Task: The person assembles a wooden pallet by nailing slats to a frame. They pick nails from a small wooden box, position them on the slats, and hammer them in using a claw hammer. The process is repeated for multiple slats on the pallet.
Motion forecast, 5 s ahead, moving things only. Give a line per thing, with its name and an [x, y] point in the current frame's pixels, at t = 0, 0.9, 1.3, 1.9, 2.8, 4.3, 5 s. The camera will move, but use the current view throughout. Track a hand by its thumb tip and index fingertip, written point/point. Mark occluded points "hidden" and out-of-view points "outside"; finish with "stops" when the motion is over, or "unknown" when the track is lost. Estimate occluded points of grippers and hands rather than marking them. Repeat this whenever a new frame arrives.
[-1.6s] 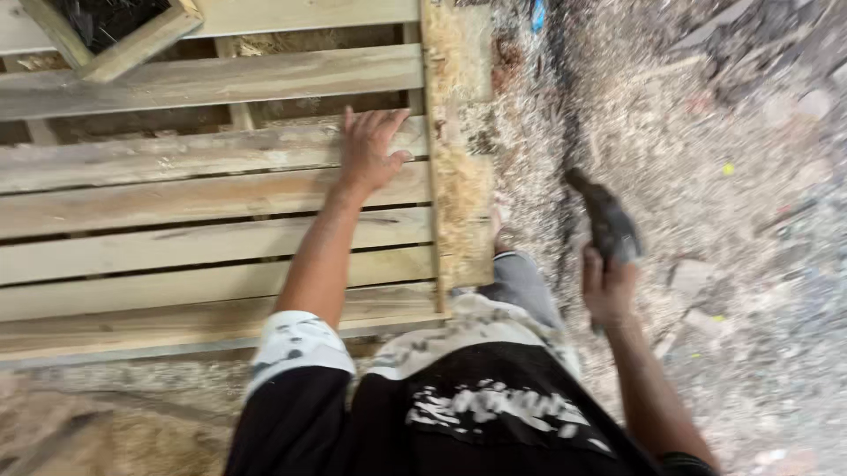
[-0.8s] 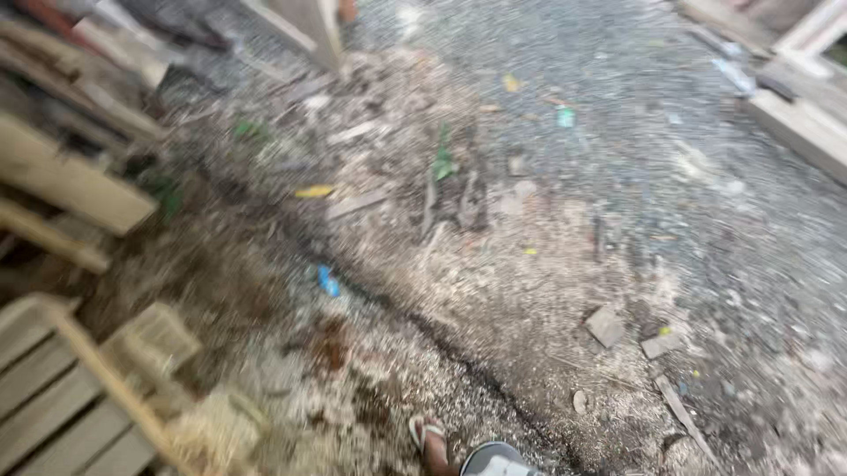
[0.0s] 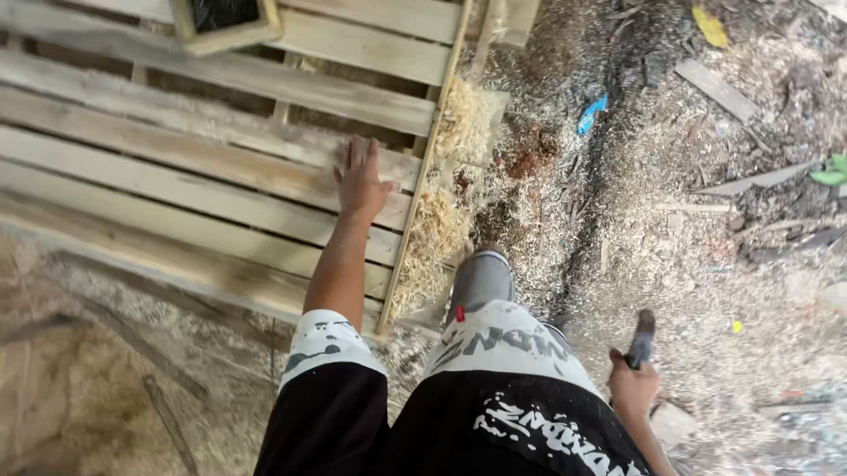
claw hammer with black handle: [639, 349] [438, 80] [309, 160] [334, 163] stops
left hand: [392, 181]/[372, 136] [310, 206]/[314, 205] [397, 242]/[413, 246] [336, 50]/[341, 53] outside outside [337, 25]/[338, 25]
right hand: [613, 347]/[615, 365] [441, 94]/[448, 81] [331, 170]/[328, 157] [446, 25]/[450, 32] outside outside outside

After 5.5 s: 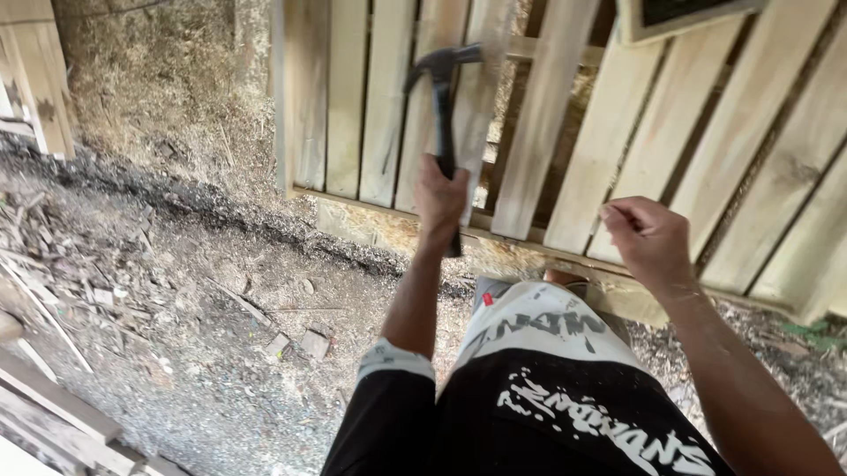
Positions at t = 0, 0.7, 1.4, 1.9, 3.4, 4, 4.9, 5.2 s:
claw hammer with black handle: [446, 139] [820, 353] [650, 404] [721, 423] [743, 393] [742, 362] [716, 337] [763, 395]
steel nail: hidden hidden outside [741, 222] [754, 287] [757, 289] [744, 286] hidden
left hand: [464, 173]/[448, 167] [675, 51]/[687, 47] outside [744, 212]/[755, 203] [747, 279]/[758, 281] [751, 280]/[758, 283] [743, 280]/[750, 281] [724, 233]/[769, 259]
right hand: [604, 212]/[603, 212] [781, 333]/[775, 343] [631, 409]/[632, 412] [707, 412]/[701, 399] [734, 384]/[734, 376] [728, 363]/[738, 360] [708, 341]/[725, 342] [748, 382]/[756, 381]

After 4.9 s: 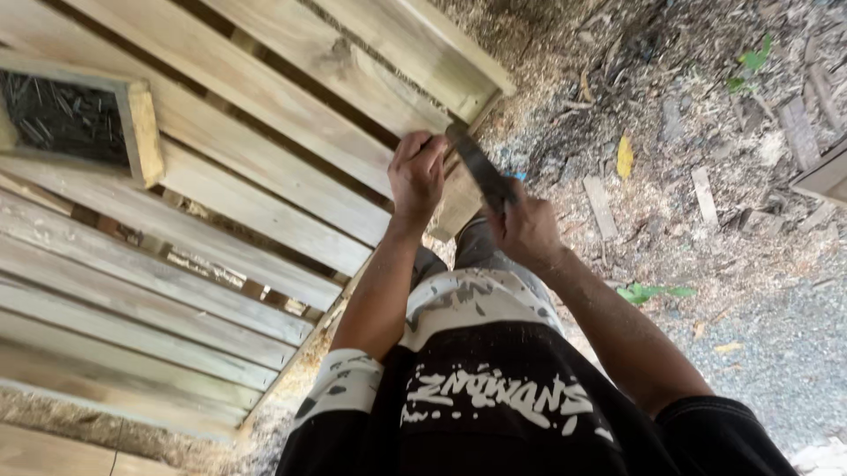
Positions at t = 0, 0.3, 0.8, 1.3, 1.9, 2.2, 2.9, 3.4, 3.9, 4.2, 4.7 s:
claw hammer with black handle: [491, 188] [559, 185] [570, 184] [560, 177] [563, 181] [559, 181] [554, 179] [551, 180] [552, 189] [553, 193] [555, 204]
left hand: [441, 139]/[445, 134] [390, 135]/[433, 101] [397, 111]/[421, 81] [401, 116]/[429, 93] [402, 124]/[428, 96] [410, 125]/[428, 105] [405, 135]/[432, 108] [404, 136]/[435, 103] [406, 129]/[437, 101] [406, 125]/[435, 102] [402, 134]/[435, 100]
right hand: [492, 198]/[501, 181] [540, 191]/[548, 178] [554, 197]/[557, 192] [543, 184]/[550, 179] [551, 190]/[557, 191] [547, 191]/[555, 176] [539, 185]/[548, 166] [535, 189]/[543, 178] [538, 195]/[547, 180] [540, 200]/[549, 181] [542, 212]/[550, 194]

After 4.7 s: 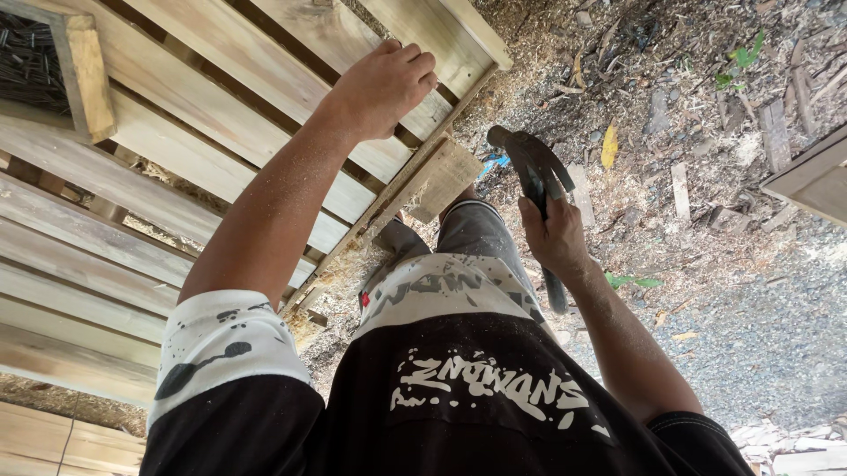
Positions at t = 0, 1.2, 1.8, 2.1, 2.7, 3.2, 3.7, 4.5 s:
claw hammer with black handle: [539, 196] [531, 188] [522, 186] [525, 190] [501, 191] [514, 222] [531, 206] [510, 105]
left hand: [385, 109]/[423, 75] [388, 105]/[427, 71] [397, 109]/[428, 72] [395, 98]/[431, 74] [387, 105]/[428, 70] [388, 106]/[429, 77] [393, 95]/[431, 66] [386, 122]/[417, 97]
right hand: [525, 203]/[535, 185] [517, 195]/[530, 172] [506, 198]/[519, 175] [509, 205]/[517, 186] [489, 204]/[492, 187] [479, 198]/[475, 181] [516, 195]/[515, 189] [506, 68]/[496, 67]

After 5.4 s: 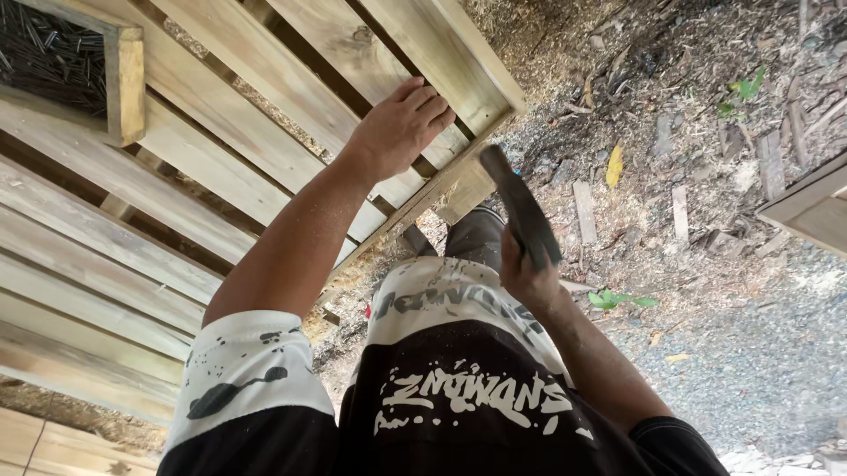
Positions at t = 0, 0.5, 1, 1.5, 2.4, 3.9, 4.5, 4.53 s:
claw hammer with black handle: [524, 222] [539, 232] [554, 268] [578, 227] [395, 279] [337, 279] stops
plain pale wooden slat: [283, 77] [283, 77] [283, 77] [283, 77] [283, 77] [291, 81] [219, 9] [221, 9]
left hand: [418, 128]/[450, 103] [411, 135]/[450, 107] [411, 137]/[449, 111] [423, 127]/[447, 107] [69, 87]/[72, 90] [309, 137]/[300, 119] [243, 62]/[250, 69] [245, 65]/[255, 74]
right hand: [506, 235]/[503, 226] [515, 244]/[523, 230] [505, 250]/[513, 228] [546, 231]/[541, 234] [426, 268]/[425, 252] [368, 135]/[382, 136] [354, 108]/[359, 101] [357, 110]/[363, 105]

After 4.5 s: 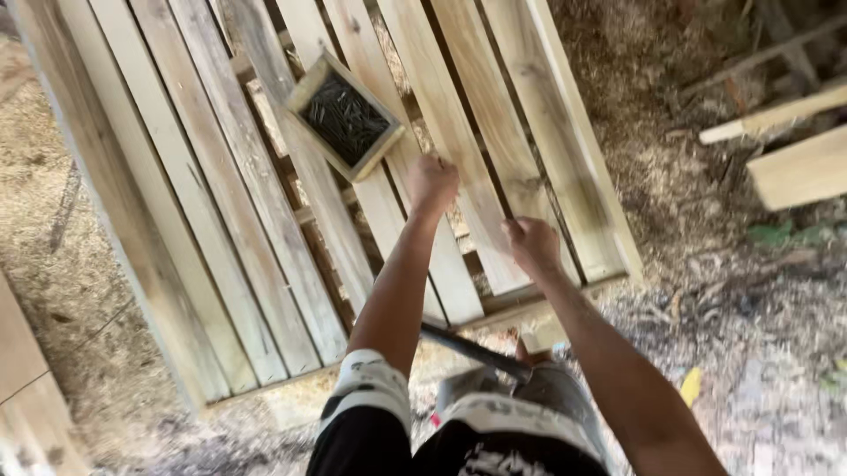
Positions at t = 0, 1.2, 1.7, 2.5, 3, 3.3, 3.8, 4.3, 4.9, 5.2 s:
claw hammer with black handle: [453, 342] [453, 342] [453, 342] [453, 342] [453, 342] [453, 342] [453, 342] [431, 326] [437, 397] [544, 450]
plain pale wooden slat: [451, 135] [473, 199] [473, 203] [484, 207] [486, 211] [487, 219] [490, 212] stops
steel nail: hidden hidden [455, 211] [464, 210] hidden hidden hidden hidden [459, 292] [503, 307]
left hand: [449, 168]/[450, 176] [460, 194]/[460, 198] [451, 191]/[453, 194] [459, 191]/[461, 192] [457, 192]/[457, 193] [460, 192]/[460, 193] [463, 190]/[464, 195] [463, 194]/[454, 187] [457, 268]/[461, 267] [503, 296]/[505, 297]
right hand: [505, 226]/[507, 225] [508, 254]/[522, 261] [544, 306]/[540, 310] [698, 309]/[685, 331] [547, 262]/[548, 261] [530, 271]/[541, 273] [530, 275]/[543, 274] [439, 355]/[446, 333] [439, 405]/[443, 391] [525, 453]/[526, 441]

